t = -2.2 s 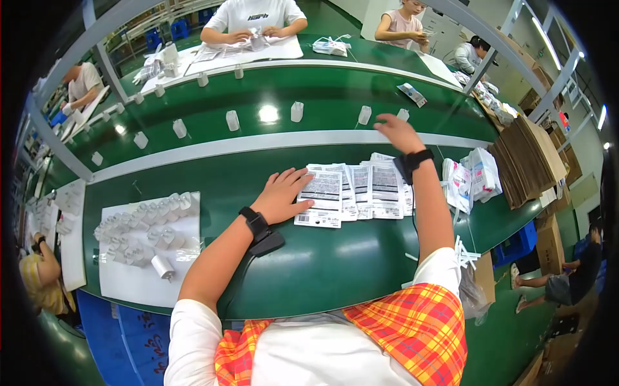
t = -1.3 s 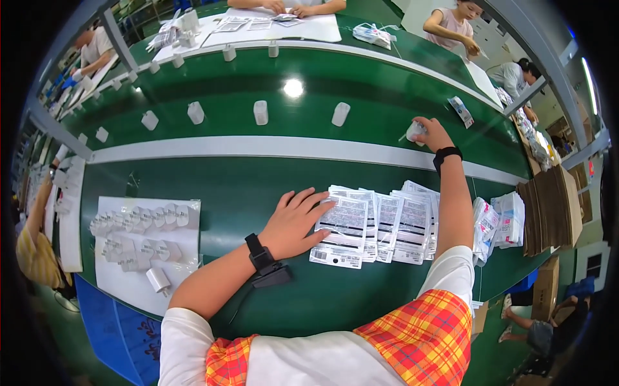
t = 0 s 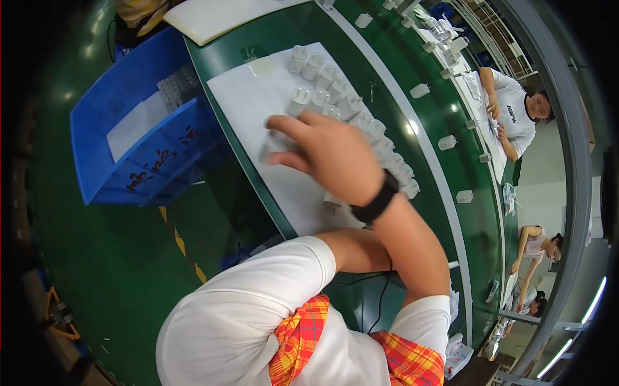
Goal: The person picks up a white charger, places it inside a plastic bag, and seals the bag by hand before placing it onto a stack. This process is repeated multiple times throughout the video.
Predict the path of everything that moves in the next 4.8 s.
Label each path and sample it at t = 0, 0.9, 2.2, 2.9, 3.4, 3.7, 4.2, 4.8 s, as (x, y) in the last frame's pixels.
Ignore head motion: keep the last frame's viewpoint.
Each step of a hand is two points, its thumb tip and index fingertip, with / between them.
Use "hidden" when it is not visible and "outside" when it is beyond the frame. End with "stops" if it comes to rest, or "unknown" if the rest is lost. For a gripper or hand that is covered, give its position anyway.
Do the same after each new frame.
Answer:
white charger: (464, 197) (464, 197) (462, 216) (415, 245) (433, 236) (443, 230) (419, 237) hidden
printed plastic bag: (430, 281) (428, 271) (439, 258) (442, 240) (453, 256) (469, 270) (465, 262) (448, 266)
left hand: (406, 279)/(413, 262) (431, 246)/(440, 245) (416, 250)/(427, 243) (420, 238)/(432, 230) (423, 229)/(442, 217) (437, 236)/(450, 225) (443, 231)/(438, 229) (410, 241)/(415, 245)
right hand: (279, 160)/(278, 129) (438, 259)/(441, 253) (472, 217)/(473, 208) (414, 256)/(436, 245) (422, 251)/(430, 248) (453, 263)/(457, 257) (445, 248)/(439, 241) (419, 272)/(419, 262)

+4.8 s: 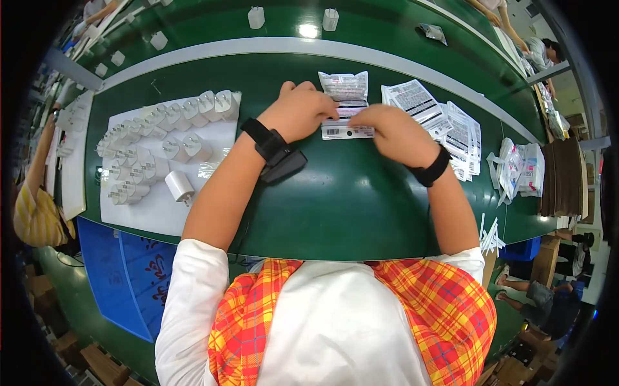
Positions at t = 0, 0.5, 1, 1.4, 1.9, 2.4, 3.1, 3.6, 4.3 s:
white charger: (331, 19) (331, 19) (331, 19) (331, 19) (331, 19) (331, 19) (331, 19) (391, 34) (323, 111)
printed plastic bag: (345, 104) (404, 110) (432, 138) (403, 121) (351, 91) (488, 65) stops
printed plastic bag: (416, 106) (416, 106) (416, 106) (416, 106) (416, 106) (415, 112) (332, 99) (338, 101) (308, 80)
left hand: (323, 118)/(336, 114) (310, 120)/(320, 107) (318, 129)/(339, 111) (334, 120)/(344, 105) (329, 121)/(330, 102) (331, 115)/(331, 89) (327, 109)/(328, 87) (325, 110)/(332, 85) (324, 99)/(324, 77)
right hand: (369, 133)/(355, 124) (320, 130)/(316, 129) (500, 256)/(505, 250) (519, 217)/(530, 206) (359, 111)/(366, 93) (425, 120)/(423, 110) (348, 156)/(330, 143) (381, 31)/(390, 20) (331, 121)/(331, 89)

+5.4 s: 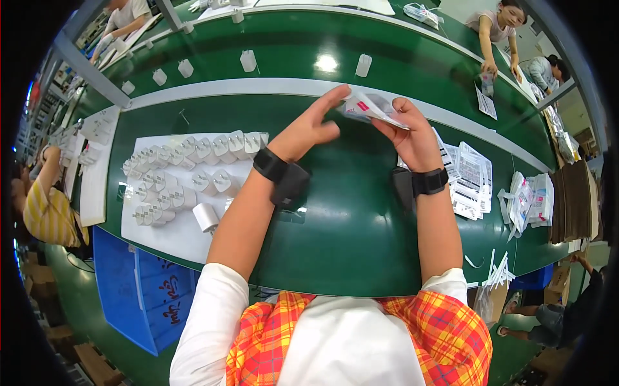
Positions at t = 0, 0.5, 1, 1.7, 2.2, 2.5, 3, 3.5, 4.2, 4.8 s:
printed plastic bag: (372, 108) (352, 119) (358, 132) (355, 133) (358, 138) (357, 138) (357, 145) (362, 144) (474, 87) (474, 87)
printed plastic bag: (427, 152) (427, 152) (427, 152) (427, 152) (427, 152) (427, 152) (427, 152) (427, 152) (421, 157) (345, 151)
left hand: (343, 125)/(346, 105) (340, 111)/(343, 111) (334, 126)/(341, 116) (338, 160)/(352, 149) (335, 158)/(353, 146) (335, 158)/(351, 146) (343, 163)/(354, 145) (346, 158)/(347, 138) (346, 152)/(341, 124) (339, 138)/(339, 123)
right hand: (384, 117)/(386, 113) (362, 118)/(356, 121) (372, 143)/(366, 142) (349, 170)/(352, 166) (348, 167)/(351, 166) (348, 165)/(350, 164) (521, 269)/(523, 264) (382, 153)/(389, 119) (423, 158)/(422, 148) (351, 168)/(346, 159)

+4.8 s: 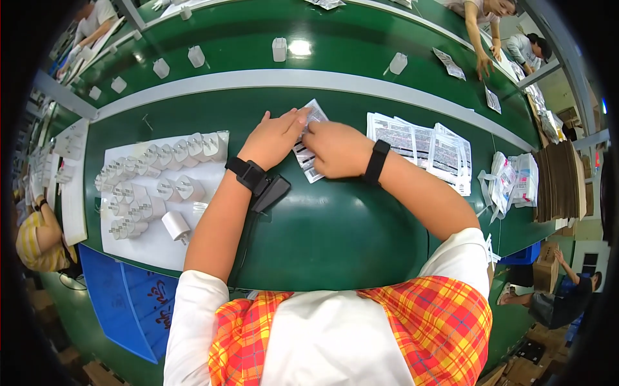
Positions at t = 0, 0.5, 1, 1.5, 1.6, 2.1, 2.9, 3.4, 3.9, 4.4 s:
white charger: (398, 64) (404, 66) (333, 105) (315, 151) (312, 145) (312, 145) (312, 146) hidden hidden hidden
printed plastic bag: (310, 141) (320, 140) (322, 143) (303, 121) (299, 116) (311, 118) (322, 115) (324, 128) (323, 132) (328, 139)
left hand: (305, 127)/(305, 110) (319, 171)/(318, 125) (318, 153)/(326, 138) (321, 141)/(318, 114) (322, 142)/(316, 114) (293, 126)/(302, 103) (310, 103)/(311, 100) (309, 147)/(324, 140) (309, 156)/(323, 143) (307, 156)/(321, 143)
right hand: (319, 157)/(314, 147) (402, 58)/(416, 51) (346, 112)/(343, 90) (329, 156)/(335, 126) (326, 149)/(335, 126) (325, 136)/(330, 128) (340, 113)/(335, 120) (345, 154)/(338, 148) (324, 168)/(324, 163) (354, 182)/(349, 178)

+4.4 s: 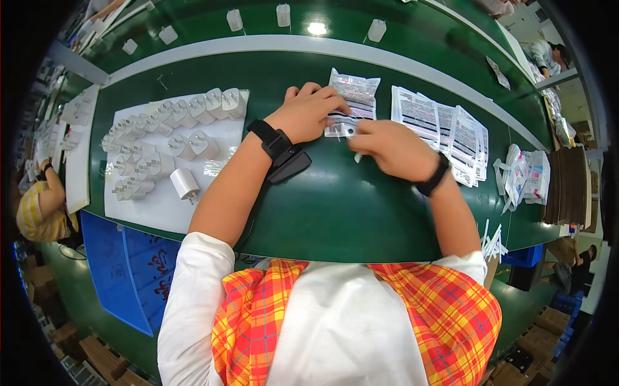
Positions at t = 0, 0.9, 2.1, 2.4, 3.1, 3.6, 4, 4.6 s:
bunch of white chargers: (376, 30) (376, 30) (312, 18) (282, 19) (118, 87) (113, 178) (117, 172) (117, 172)
white charger: (168, 35) (168, 35) (168, 35) (168, 35) (168, 35) (168, 35) (168, 35) (144, 122)
printed plastic bag: (351, 103) (349, 90) (324, 0) stops
left hand: (325, 123)/(341, 111) (332, 116)/(337, 99) (351, 110)/(347, 86) (355, 110)/(350, 90) (368, 100)/(367, 84) (379, 109)/(373, 93) (374, 82)/(372, 71) (361, 91)/(358, 70)
right hand: (373, 151)/(369, 146) (369, 104)/(364, 74) (323, 27)/(314, 11) (298, 25)/(292, 8) (132, 84)/(117, 73) (121, 180)/(109, 172) (176, 25)/(174, 15) (158, 109)/(132, 103)

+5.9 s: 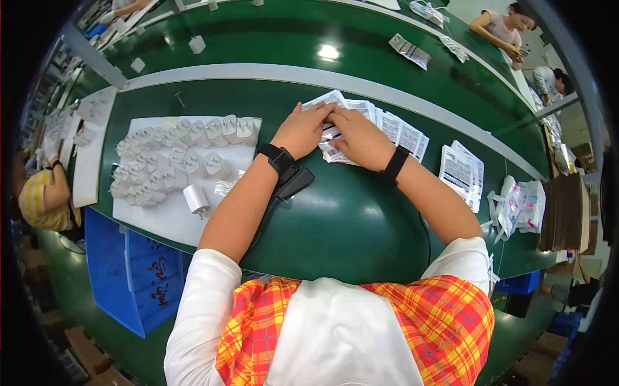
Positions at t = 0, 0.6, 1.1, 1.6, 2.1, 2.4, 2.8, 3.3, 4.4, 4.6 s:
white charger: (247, 130) (247, 130) (247, 130) (263, 93) (367, 101) (342, 142) hidden hidden hidden hidden
printed plastic bag: (327, 121) (330, 118) (348, 127) (353, 149) (332, 122) (327, 121) (328, 113) (333, 118) (375, 109) (370, 135)
left hand: (324, 124)/(335, 105) (330, 123)/(339, 100) (356, 144)/(355, 112) (350, 138)/(352, 116) (336, 125)/(346, 114) (329, 121)/(337, 106) (345, 135)/(340, 105) (315, 121)/(321, 99) (347, 102)/(356, 100) (344, 140)/(356, 138)
right hand: (335, 141)/(330, 121) (346, 144)/(337, 132) (354, 167)/(338, 138) (279, 98)/(273, 74) (361, 119)/(370, 92) (351, 148)/(351, 115) (346, 138)/(357, 120) (343, 135)/(342, 125) (391, 114)/(382, 118) (394, 147)/(388, 138)

